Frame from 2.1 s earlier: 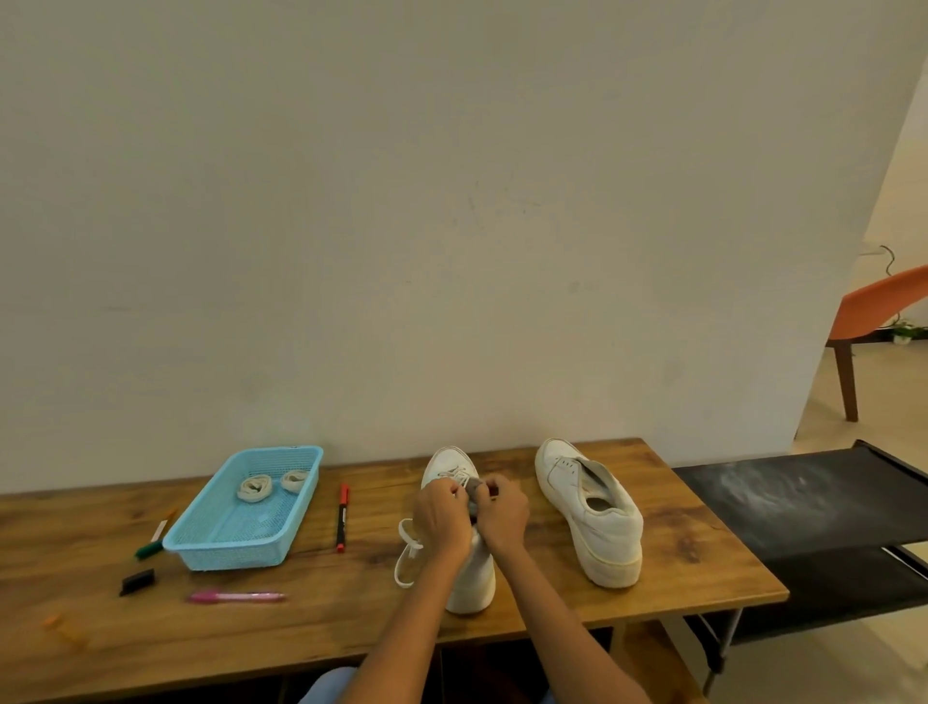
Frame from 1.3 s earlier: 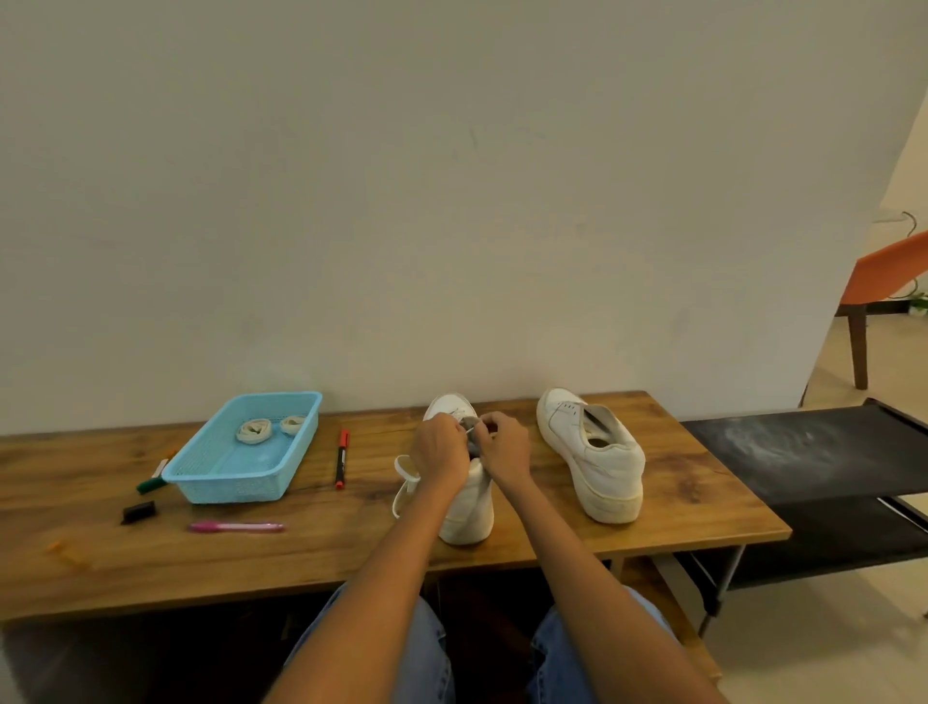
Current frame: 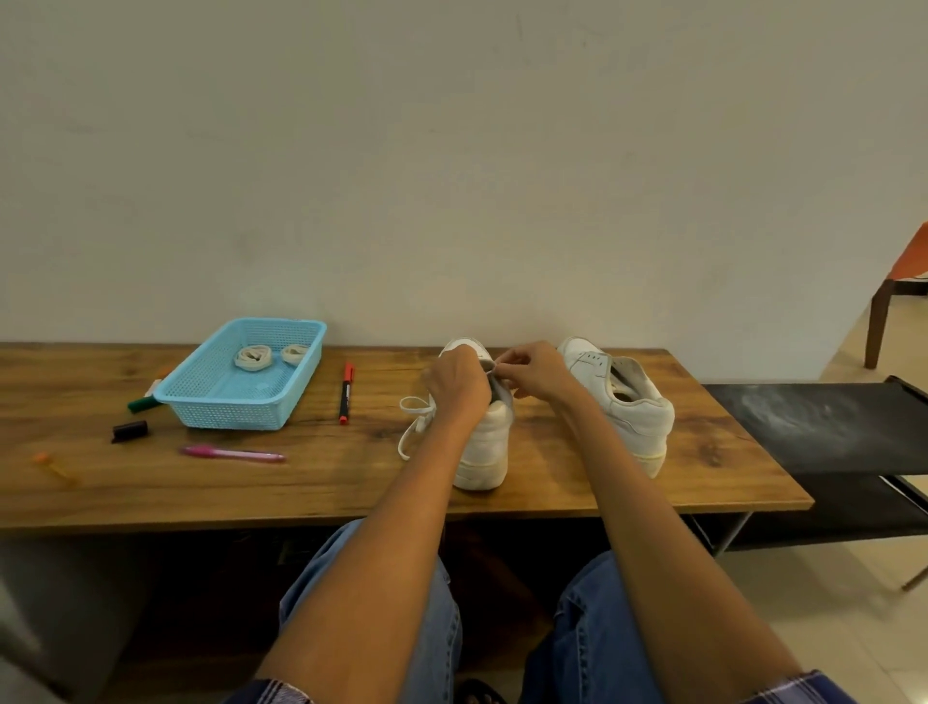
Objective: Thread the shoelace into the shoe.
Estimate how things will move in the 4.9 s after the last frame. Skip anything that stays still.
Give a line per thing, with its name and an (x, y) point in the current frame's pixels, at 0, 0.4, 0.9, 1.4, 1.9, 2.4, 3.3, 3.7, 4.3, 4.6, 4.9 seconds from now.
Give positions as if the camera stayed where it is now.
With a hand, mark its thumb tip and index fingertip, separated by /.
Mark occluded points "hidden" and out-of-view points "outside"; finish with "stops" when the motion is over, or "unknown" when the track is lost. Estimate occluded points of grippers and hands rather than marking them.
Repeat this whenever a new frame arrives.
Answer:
white shoelace: (416, 417) (415, 420) (413, 424) (411, 422) (471, 370) (471, 367) (489, 367) (480, 277) (492, 269) (515, 359) (515, 378)
left hand: (470, 363)/(470, 374) (464, 362)/(472, 372) (459, 365)/(469, 376) (474, 350)/(476, 361) (432, 354)/(437, 344) (453, 367)/(453, 379) (456, 342)/(458, 341) (463, 204)/(477, 197) (419, 163)/(439, 157) (422, 391)/(442, 385) (470, 402)/(449, 392)
right hand: (493, 369)/(493, 371) (489, 365)/(491, 371) (492, 369)/(488, 372) (504, 356)/(496, 368) (492, 355)/(509, 375) (492, 361)/(491, 368) (510, 361)/(511, 353) (480, 228)/(491, 230) (528, 155)/(531, 145) (575, 249)/(575, 242) (577, 267)/(577, 258)

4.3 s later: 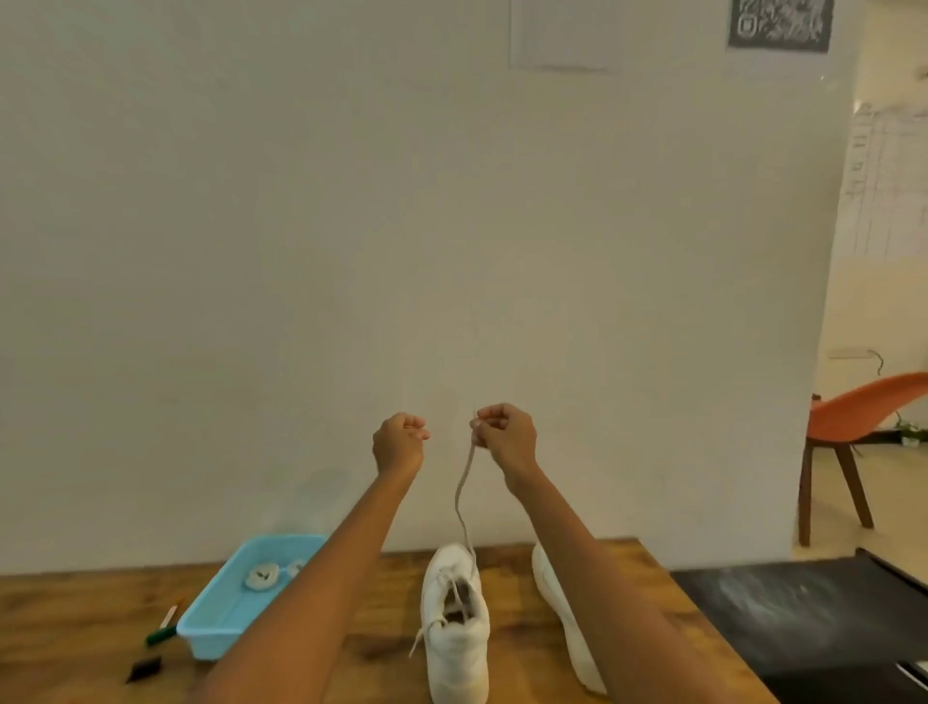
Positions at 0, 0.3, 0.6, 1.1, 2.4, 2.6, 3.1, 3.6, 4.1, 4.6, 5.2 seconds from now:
white shoelace: (460, 508) (486, 577) (489, 593) (483, 586) (462, 493) (461, 492) (463, 490) (461, 491) (455, 490) (454, 537) (446, 577)
left hand: (406, 433)/(420, 426) (411, 611)/(427, 604) (452, 621)/(434, 610) (432, 563)/(461, 556) (456, 408)/(460, 410) (456, 408)/(459, 409) (457, 407)/(461, 409) (454, 408)/(457, 409) (454, 407)/(455, 411) (390, 538)/(384, 533) (440, 581)/(440, 592)
right hand: (479, 426)/(480, 421) (524, 479)/(522, 475) (529, 490)/(527, 485) (514, 494)/(517, 479) (468, 408)/(467, 402) (468, 405)/(470, 401) (469, 405)/(477, 400) (467, 405)/(476, 399) (468, 440)/(461, 433) (477, 448)/(477, 464) (459, 576)/(449, 567)

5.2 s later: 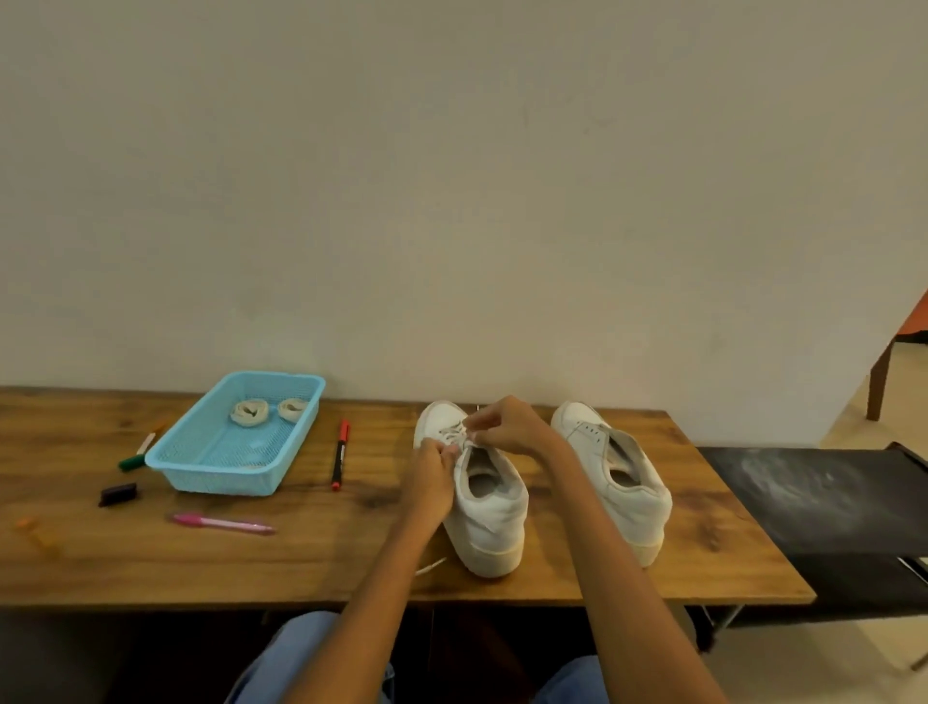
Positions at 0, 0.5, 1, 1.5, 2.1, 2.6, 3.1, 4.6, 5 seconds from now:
white shoelace: (458, 435) (477, 449) (465, 444) (466, 421) (458, 426) (473, 436) (468, 430) (463, 422) (469, 427)
left hand: (452, 439)/(450, 449) (477, 447)/(470, 456) (480, 441)/(466, 451) (463, 412)/(464, 414) (457, 415)/(455, 417) (452, 421)/(450, 423) (447, 417)/(450, 425) (461, 415)/(459, 409) (469, 419)/(466, 416)
right hand: (474, 436)/(463, 425) (477, 426)/(473, 434) (470, 444)/(468, 439) (471, 425)/(465, 415) (469, 421)/(460, 420) (523, 444)/(529, 420) (480, 411)/(486, 414) (466, 423)/(458, 412) (473, 405)/(472, 411)

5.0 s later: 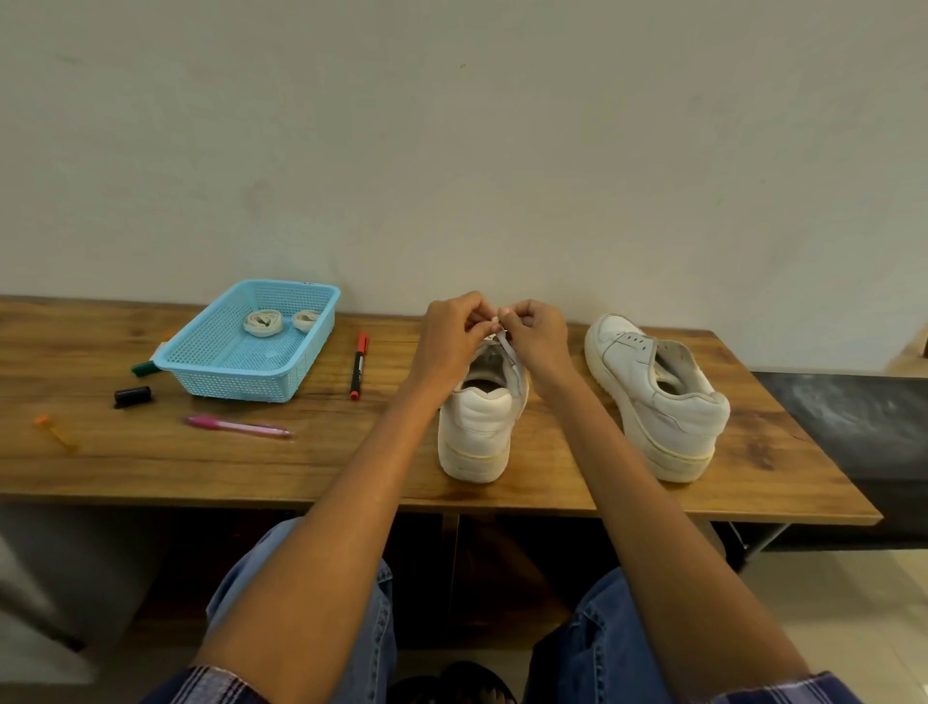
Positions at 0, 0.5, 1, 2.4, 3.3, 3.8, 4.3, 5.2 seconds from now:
white shoelace: (497, 331) (490, 331) (491, 327) (491, 340) (486, 343) (489, 342) (487, 347) (481, 348)
left hand: (499, 320)/(495, 317) (489, 315)/(489, 315) (484, 319)/(481, 326) (468, 328)/(474, 328) (446, 339)/(439, 324) (476, 327)/(475, 328) (457, 350)/(452, 351) (450, 361)/(439, 374)
right hand: (503, 308)/(501, 314) (501, 324)/(491, 324) (494, 320)/(494, 311) (518, 345)/(515, 343) (509, 353)/(507, 348) (507, 344)/(508, 342) (514, 350)/(513, 352) (532, 372)/(532, 379)

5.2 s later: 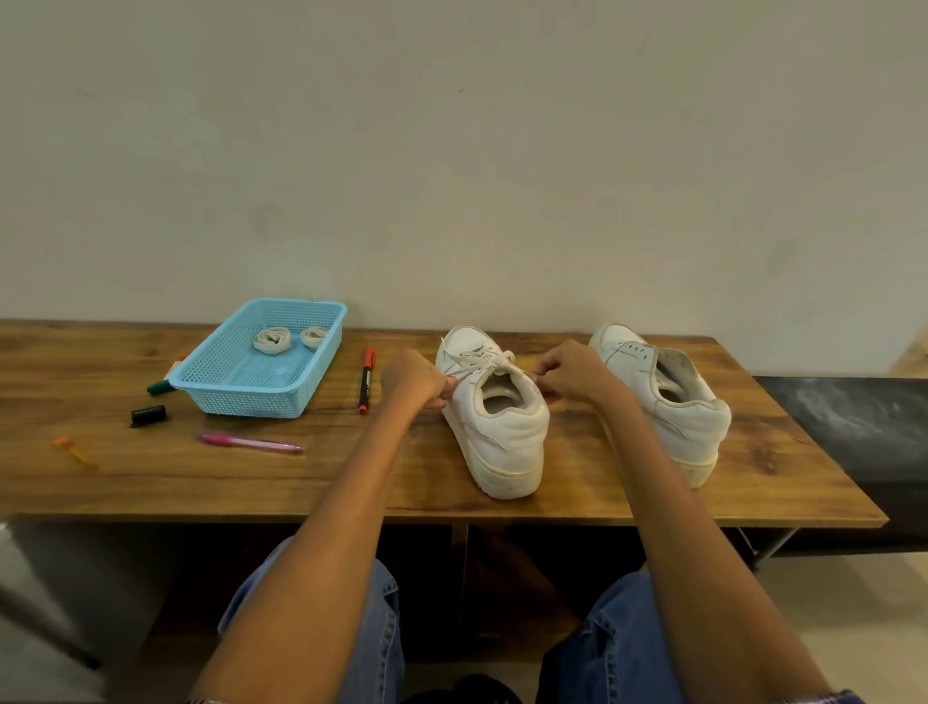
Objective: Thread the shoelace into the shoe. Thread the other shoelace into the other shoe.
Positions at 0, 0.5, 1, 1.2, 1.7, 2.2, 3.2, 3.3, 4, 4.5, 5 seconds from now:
white sneaker: (493, 414) (493, 414) (494, 407) (496, 397) (496, 396) (489, 410) (492, 372) (492, 372) (501, 401) stops
white shoelace: (486, 360) (493, 354) (488, 347) (489, 342) (504, 337) stops
white shoelace: hidden hidden hidden hidden hidden hidden (271, 347) (302, 291) (604, 289) (602, 345) (641, 227)
left hand: (455, 374)/(446, 387) (481, 345)/(462, 363) (503, 362)/(473, 352) (507, 349)/(476, 344) (499, 346)/(463, 341) (420, 363)/(426, 361) (185, 334)/(196, 328) (222, 320)/(233, 316) (551, 351)/(503, 319) (607, 250)/(595, 249) (575, 258)/(595, 270)
right hand: (536, 383)/(536, 389) (518, 342)/(515, 355) (499, 354)/(519, 340) (502, 343)/(522, 334) (502, 335)/(531, 328) (467, 316)/(469, 290) (272, 342)/(280, 346) (307, 289)/(314, 291) (635, 266)/(616, 275) (629, 223)/(621, 244) (701, 176)/(696, 201)

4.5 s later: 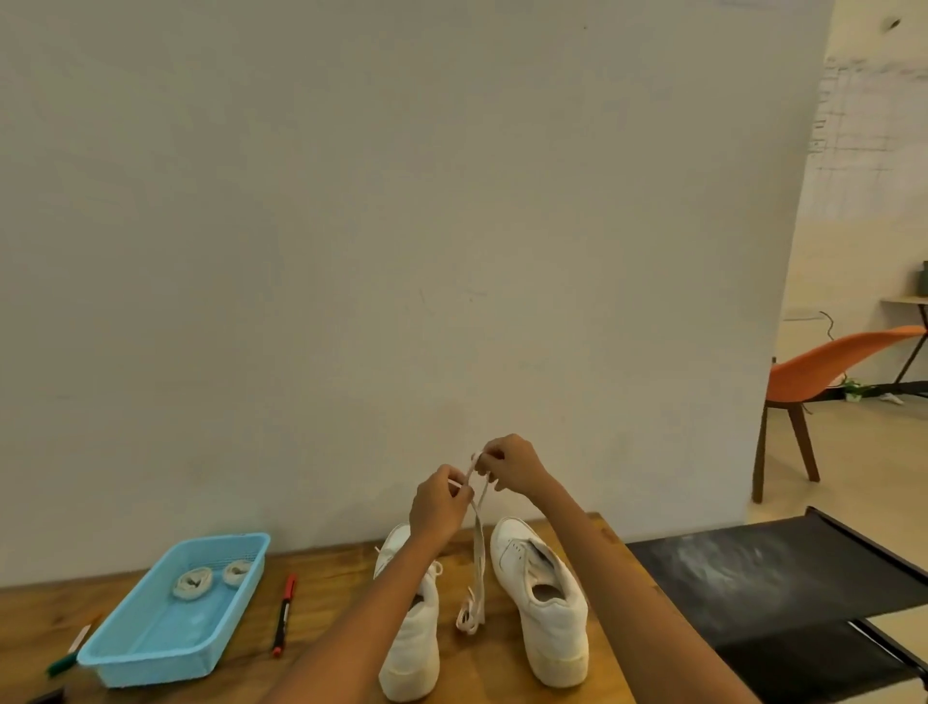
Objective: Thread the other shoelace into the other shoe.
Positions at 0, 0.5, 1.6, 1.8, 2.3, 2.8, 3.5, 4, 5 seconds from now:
white shoelace: (476, 559) (498, 452) (503, 451) (516, 478) (462, 591) (465, 593) (468, 601) (476, 615) (476, 611)
left hand: (468, 481)/(462, 478) (456, 479)/(469, 490) (430, 443)/(441, 452) (431, 478)/(427, 489) (474, 465)/(478, 485) (456, 491)/(448, 492) (502, 501)/(506, 503) (493, 530)/(496, 534) (520, 534)/(502, 525)
right hand: (481, 459)/(479, 473) (529, 415)/(531, 430) (582, 452)/(583, 454) (622, 442)/(615, 442) (511, 480)/(518, 481) (535, 469)/(559, 492) (507, 493)/(508, 497) (515, 543)/(516, 546) (533, 543)/(526, 543)

